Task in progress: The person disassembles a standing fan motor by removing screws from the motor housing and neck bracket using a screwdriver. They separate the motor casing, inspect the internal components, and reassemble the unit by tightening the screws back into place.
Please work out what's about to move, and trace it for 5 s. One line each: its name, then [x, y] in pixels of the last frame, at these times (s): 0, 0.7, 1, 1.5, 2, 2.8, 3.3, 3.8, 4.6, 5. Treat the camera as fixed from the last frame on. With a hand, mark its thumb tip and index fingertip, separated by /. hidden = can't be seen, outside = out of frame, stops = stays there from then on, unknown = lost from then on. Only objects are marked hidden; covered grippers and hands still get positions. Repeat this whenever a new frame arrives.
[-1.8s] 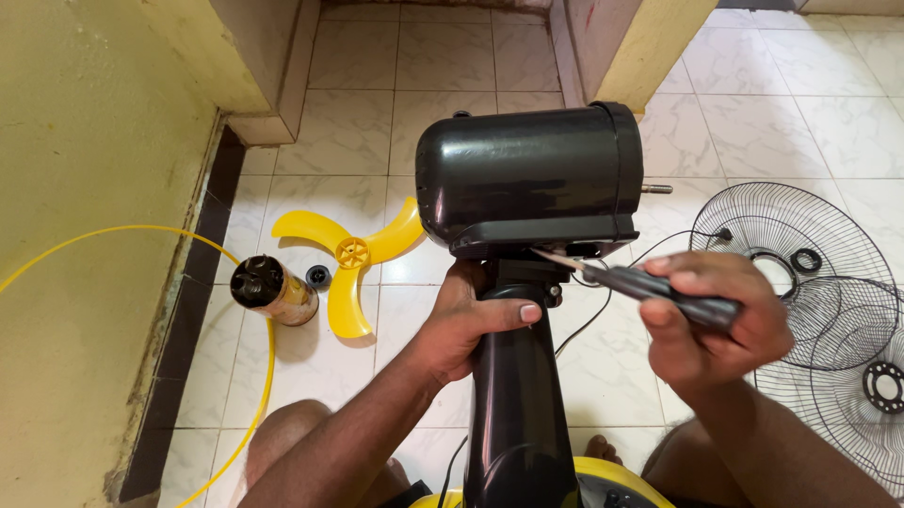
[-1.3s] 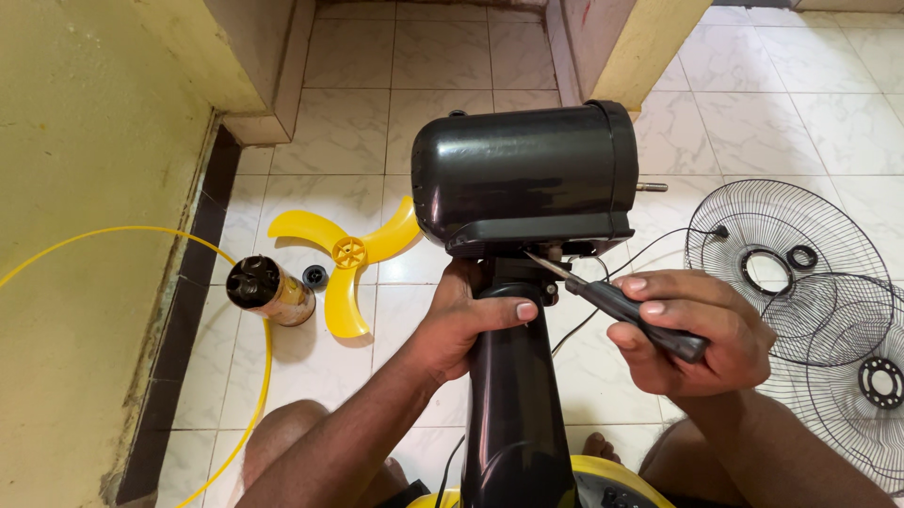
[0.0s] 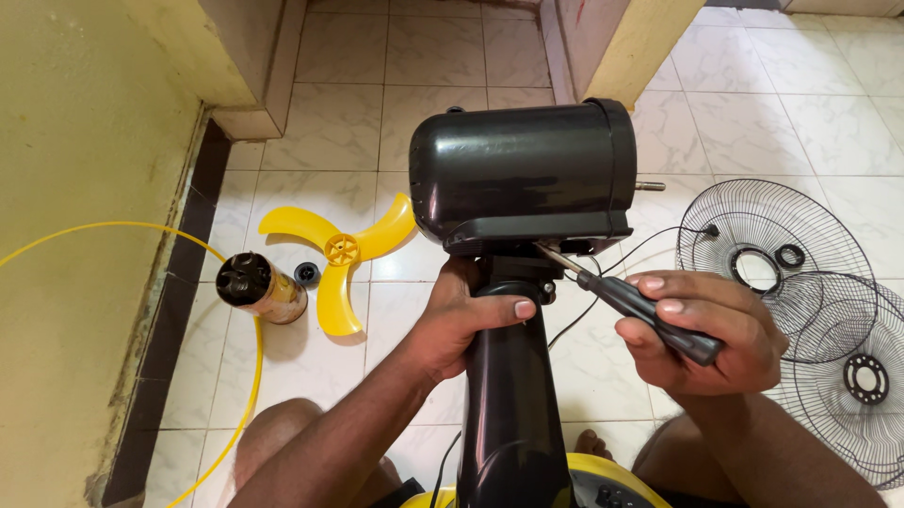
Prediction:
black-handled screwdriver: [629, 301] [626, 302] [624, 302] [618, 298] [610, 299] [651, 257] [623, 329] [700, 332] [570, 325] [566, 317]
right hand: [621, 318]/[675, 301] [618, 320]/[673, 300] [620, 326]/[670, 304] [612, 321]/[664, 298] [599, 319]/[650, 298] [686, 258]/[704, 251] [590, 287]/[602, 290] [734, 410]/[758, 328] [547, 371]/[580, 352] [541, 357]/[573, 344]

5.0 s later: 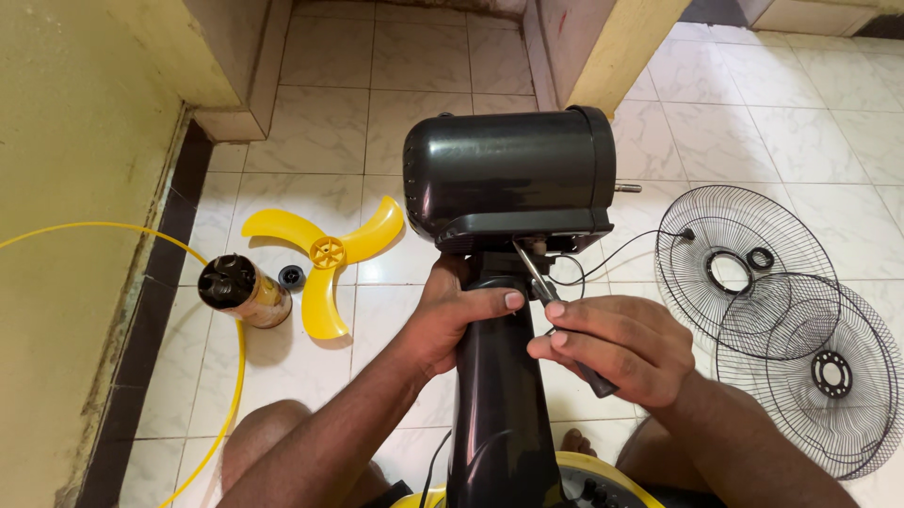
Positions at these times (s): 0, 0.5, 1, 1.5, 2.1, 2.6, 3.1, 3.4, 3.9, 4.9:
black fan body with yellow base: [497, 254] [497, 254] [495, 251] [501, 252] [501, 256] [497, 254] [508, 257] [515, 257] [516, 256] [499, 274]
black-handled screwdriver: [555, 309] [562, 319] [617, 335] [601, 285] [615, 282] [647, 269] [702, 319] [708, 324] [682, 298] [584, 297]
left hand: [512, 299]/[508, 245] [511, 298]/[519, 248] [508, 295]/[513, 245] [511, 297]/[508, 245] [516, 304]/[515, 249] [510, 303]/[508, 243] [520, 323]/[527, 242] [525, 322]/[530, 244] [526, 317]/[526, 248] [515, 293]/[495, 214]
right hand: [531, 349]/[563, 335] [531, 359]/[562, 350] [638, 356]/[651, 324] [641, 265]/[627, 271] [657, 254]/[641, 263] [700, 251]/[681, 270] [756, 362]/[751, 317] [747, 358]/[735, 324] [670, 308]/[686, 297] [557, 314]/[549, 306]

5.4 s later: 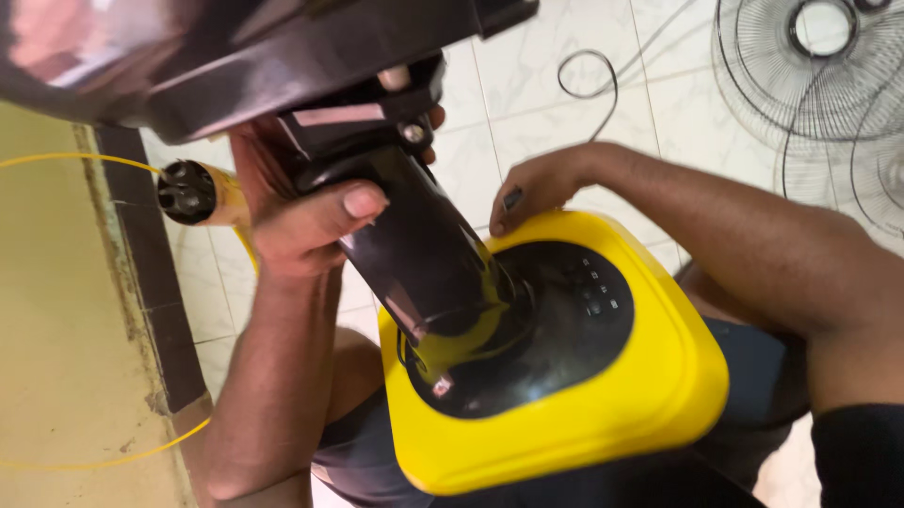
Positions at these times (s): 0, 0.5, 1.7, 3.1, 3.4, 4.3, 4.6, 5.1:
black fan body with yellow base: [388, 198] [397, 168] [478, 143] [488, 128] [512, 106] [529, 80] [547, 69] [529, 113]
black-handled screwdriver: [511, 200] [514, 154] hidden hidden [547, 158] [536, 146] [532, 142] hidden
black power cord with plug: [610, 85] [610, 85] [610, 85] [610, 85] [610, 85] [309, 30] outside outside
left hand: [374, 202]/[349, 48] [445, 182]/[419, 143] [489, 199]/[485, 146] [470, 206]/[479, 117] [388, 113]/[380, 26] outside outside outside
right hand: [503, 230]/[500, 233] [523, 220]/[482, 168] [496, 174]/[496, 130] [510, 136]/[513, 109] [525, 122]/[542, 106] [539, 112]/[545, 93] [549, 118]/[561, 87] [538, 124]/[545, 100]

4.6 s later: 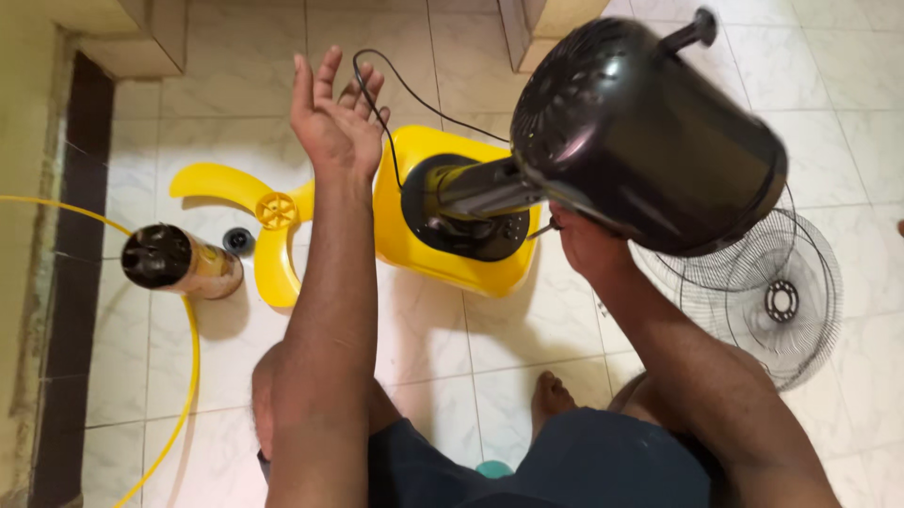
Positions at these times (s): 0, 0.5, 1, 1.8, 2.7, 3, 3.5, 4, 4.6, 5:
black fan body with yellow base: [579, 176] [553, 205] [537, 217] [527, 223] [557, 226] stops
black-handled screwdriver: [545, 229] hidden hidden hidden [554, 257] [555, 271] [548, 256] [541, 273] [562, 231] [555, 224]
black power cord with plug: [381, 63] [410, 103] [445, 92] [449, 105] stops
left hand: [297, 67]/[338, 52] [367, 96]/[391, 94] [373, 81]/[396, 82] outside [434, 225]/[449, 191] [463, 250]/[473, 210] [481, 238]/[483, 211] [481, 228]/[487, 213] [486, 232]/[496, 207] [504, 250]/[514, 220]
right hand: [558, 213]/[571, 192] [544, 218]/[550, 202] [526, 235]/[533, 228] [519, 254]/[533, 230] [498, 249]/[492, 216] [498, 270]/[490, 234] [500, 249]/[505, 244] [491, 248]/[495, 237] [519, 225]/[511, 232] [517, 230]/[501, 225]

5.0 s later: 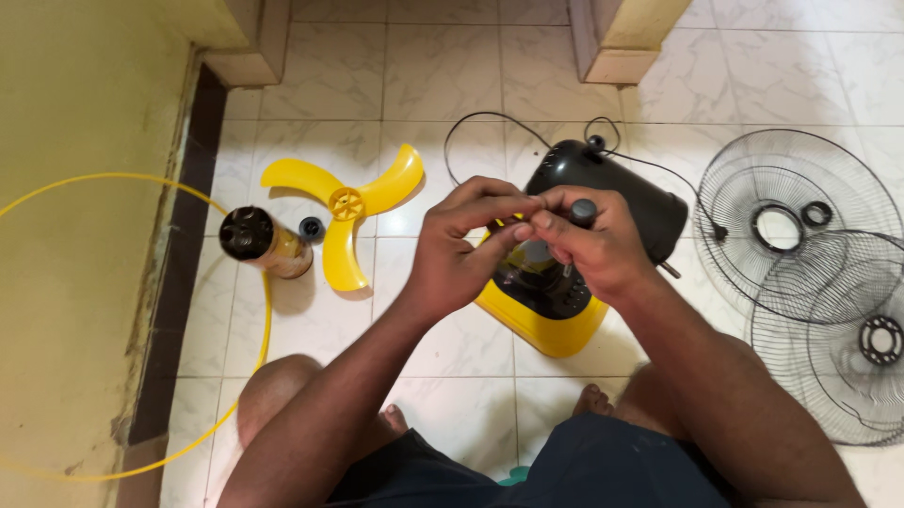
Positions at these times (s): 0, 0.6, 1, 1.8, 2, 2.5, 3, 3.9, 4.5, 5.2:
black fan body with yellow base: [590, 233] [590, 233] [590, 233] [590, 233] [590, 233] [590, 233] [598, 217] [585, 227] [567, 222] [570, 211]
black-handled screwdriver: [579, 216] [584, 240] [591, 235] [808, 253] [829, 267] [818, 269] [763, 242] [689, 306] [700, 313] [678, 272]
left hand: [525, 233]/[534, 204] [518, 215]/[511, 209] [469, 214]/[457, 209] [431, 202]/[458, 157] [509, 195]/[518, 193] [613, 266]/[707, 179] [572, 243]/[648, 150] [574, 205]/[571, 137] [548, 163]/[541, 145] [542, 149]/[535, 136]
right hand: [541, 219]/[529, 216] [557, 207]/[546, 209] [565, 209]/[552, 205] [829, 191]/[796, 181] outside/[840, 198] outside/[841, 205] [746, 221]/[723, 209] [679, 245]/[661, 214] [708, 235]/[681, 217] [649, 263]/[643, 253]

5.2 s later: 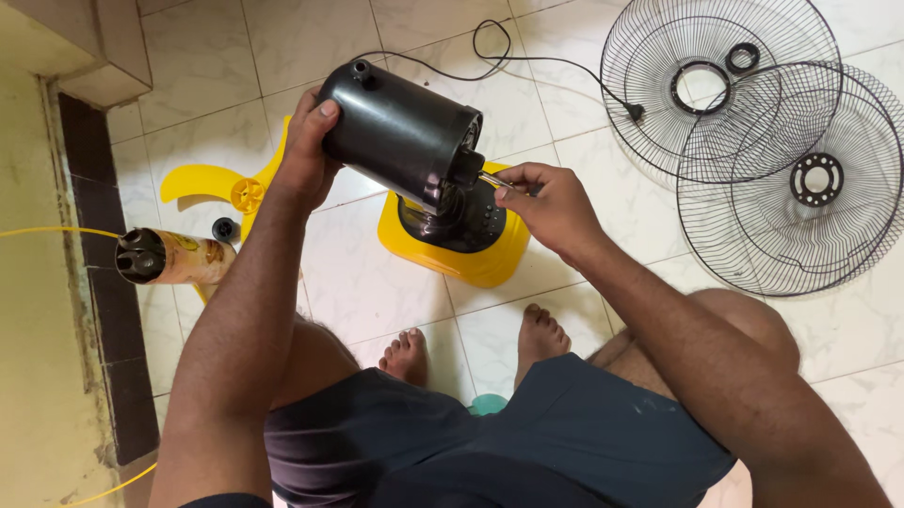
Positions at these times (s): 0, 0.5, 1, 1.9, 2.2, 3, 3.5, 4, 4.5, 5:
black fan body with yellow base: [414, 155] [412, 159] [414, 157] [417, 154] [413, 150] [401, 157] [405, 147] [409, 150] [414, 164] [428, 181]
black-handled screwdriver: [531, 190] [523, 195] [525, 192] [541, 192] [533, 193] hidden hidden hidden [505, 275] [494, 281]
left hand: [327, 107]/[343, 85] [325, 106]/[349, 88] [334, 111]/[350, 94] [334, 106]/[353, 91] [335, 105]/[339, 82] [322, 99]/[335, 90] [425, 164]/[390, 89] [417, 161]/[384, 83] [381, 155]/[365, 77] [375, 150]/[380, 87]
right hand: [496, 192]/[496, 180] [488, 191]/[501, 185] [490, 172]/[494, 204] [501, 185]/[505, 176] [492, 192]/[498, 166] [453, 201]/[466, 220] [450, 202]/[461, 222] [459, 192]/[444, 208] [445, 200]/[435, 218] [440, 212]/[429, 231]

